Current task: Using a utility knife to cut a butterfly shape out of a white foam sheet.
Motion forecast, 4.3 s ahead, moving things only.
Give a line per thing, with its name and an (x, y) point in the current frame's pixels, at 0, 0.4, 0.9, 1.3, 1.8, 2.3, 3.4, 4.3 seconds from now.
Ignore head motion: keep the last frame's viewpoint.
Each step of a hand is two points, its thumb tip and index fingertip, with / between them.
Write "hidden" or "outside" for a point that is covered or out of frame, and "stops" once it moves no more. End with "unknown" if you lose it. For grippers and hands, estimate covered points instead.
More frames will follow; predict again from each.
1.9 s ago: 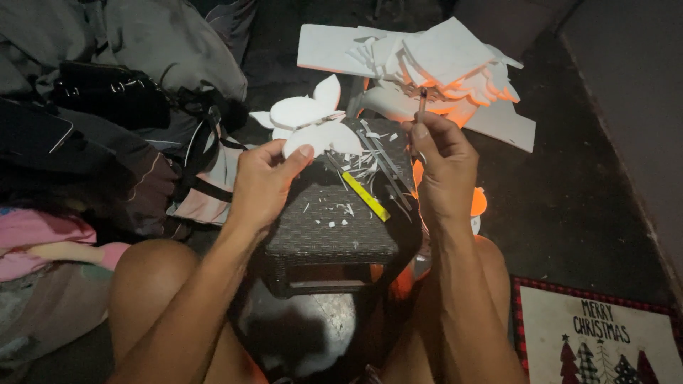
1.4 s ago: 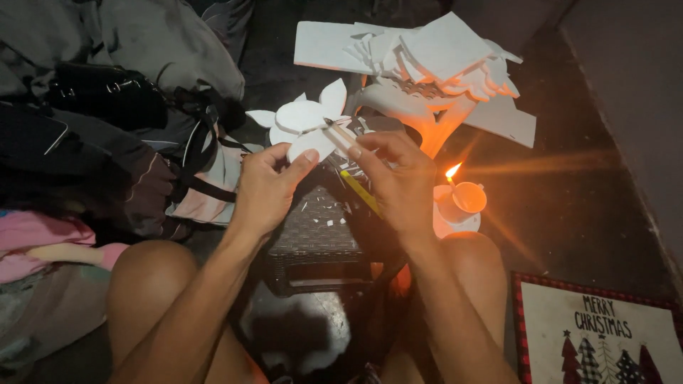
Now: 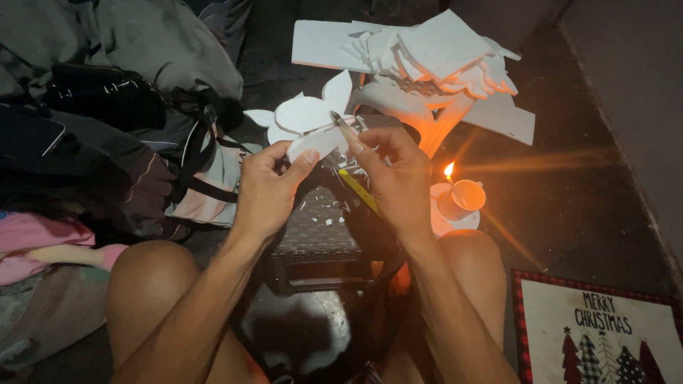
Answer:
white foam butterfly: (319, 127) (317, 126) (321, 126) (318, 125) (311, 122) (301, 118) (336, 133) (340, 135)
glue stick with burnt tip: (349, 131) (350, 133) (362, 131) (357, 127) (339, 135) (329, 148) (417, 119) (398, 131)
left hand: (316, 153)/(315, 157) (314, 152)/(313, 156) (315, 152)/(313, 158) (313, 153)/(311, 159) (309, 151)/(307, 157) (302, 145)/(302, 148) (325, 157)/(325, 162) (327, 160)/(326, 167)
right hand: (347, 145)/(354, 141) (348, 145)/(358, 142) (360, 139)/(370, 137) (354, 142)/(363, 136) (335, 150)/(346, 144) (336, 157)/(333, 146) (356, 136)/(388, 113) (355, 146)/(366, 122)

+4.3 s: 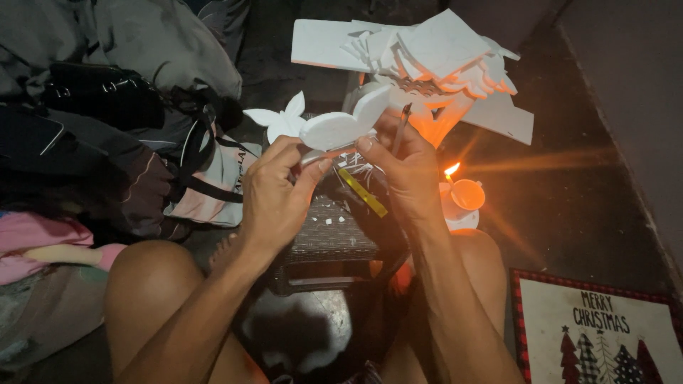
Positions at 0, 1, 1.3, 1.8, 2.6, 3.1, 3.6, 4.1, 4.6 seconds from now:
white foam butterfly: (341, 133) (304, 106) (309, 110) (336, 125) (333, 142) (336, 144) (319, 134) (324, 138) (331, 138)
glue stick with burnt tip: (400, 130) (413, 139) (412, 140) (411, 143) (392, 144) (396, 143) (395, 144) (394, 145) (402, 146)
left hand: (328, 159)/(327, 165) (298, 144)/(299, 138) (266, 126)/(290, 102) (278, 141)/(324, 121) (318, 151)/(313, 152) (317, 151)/(317, 155) (304, 145)/(304, 149) (308, 146)/(309, 152) (313, 150)/(316, 159)
right hand: (357, 144)/(368, 120) (419, 115)/(409, 122) (416, 122)/(392, 169) (355, 139)/(381, 120) (340, 151)/(370, 117) (347, 150)/(377, 118) (355, 153)/(382, 114) (342, 145)/(365, 133) (350, 143)/(379, 134)

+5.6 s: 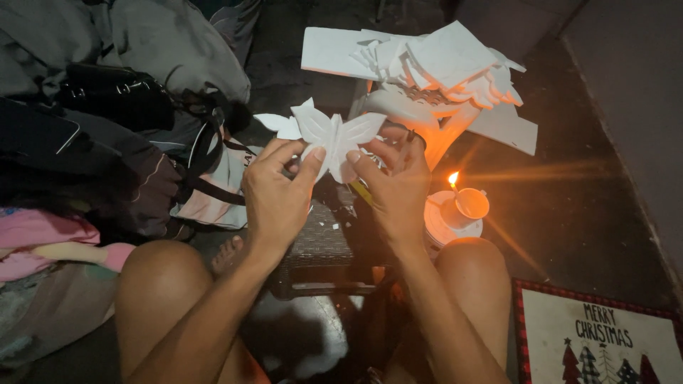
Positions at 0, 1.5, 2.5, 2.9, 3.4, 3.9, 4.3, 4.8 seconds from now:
white foam butterfly: (334, 140) (339, 136) (310, 146) (345, 153) (334, 165) (334, 167) (332, 163) (308, 148)
glue stick with burnt tip: (404, 149) (416, 150) (408, 145) (435, 142) (418, 141) (419, 144) (417, 143) (492, 146)
left hand: (320, 154)/(317, 156) (323, 153)/(312, 144) (305, 155)/(337, 157) (306, 155)/(335, 165) (301, 151)/(317, 153) (319, 157)/(321, 170) (316, 155)/(316, 167) (293, 140)/(297, 151)
right hand: (352, 149)/(388, 129) (357, 149)/(388, 127) (362, 152)/(378, 123) (375, 148)/(386, 119) (364, 157)/(377, 127) (365, 159)/(380, 130) (366, 156)/(381, 125) (490, 159)/(494, 161)

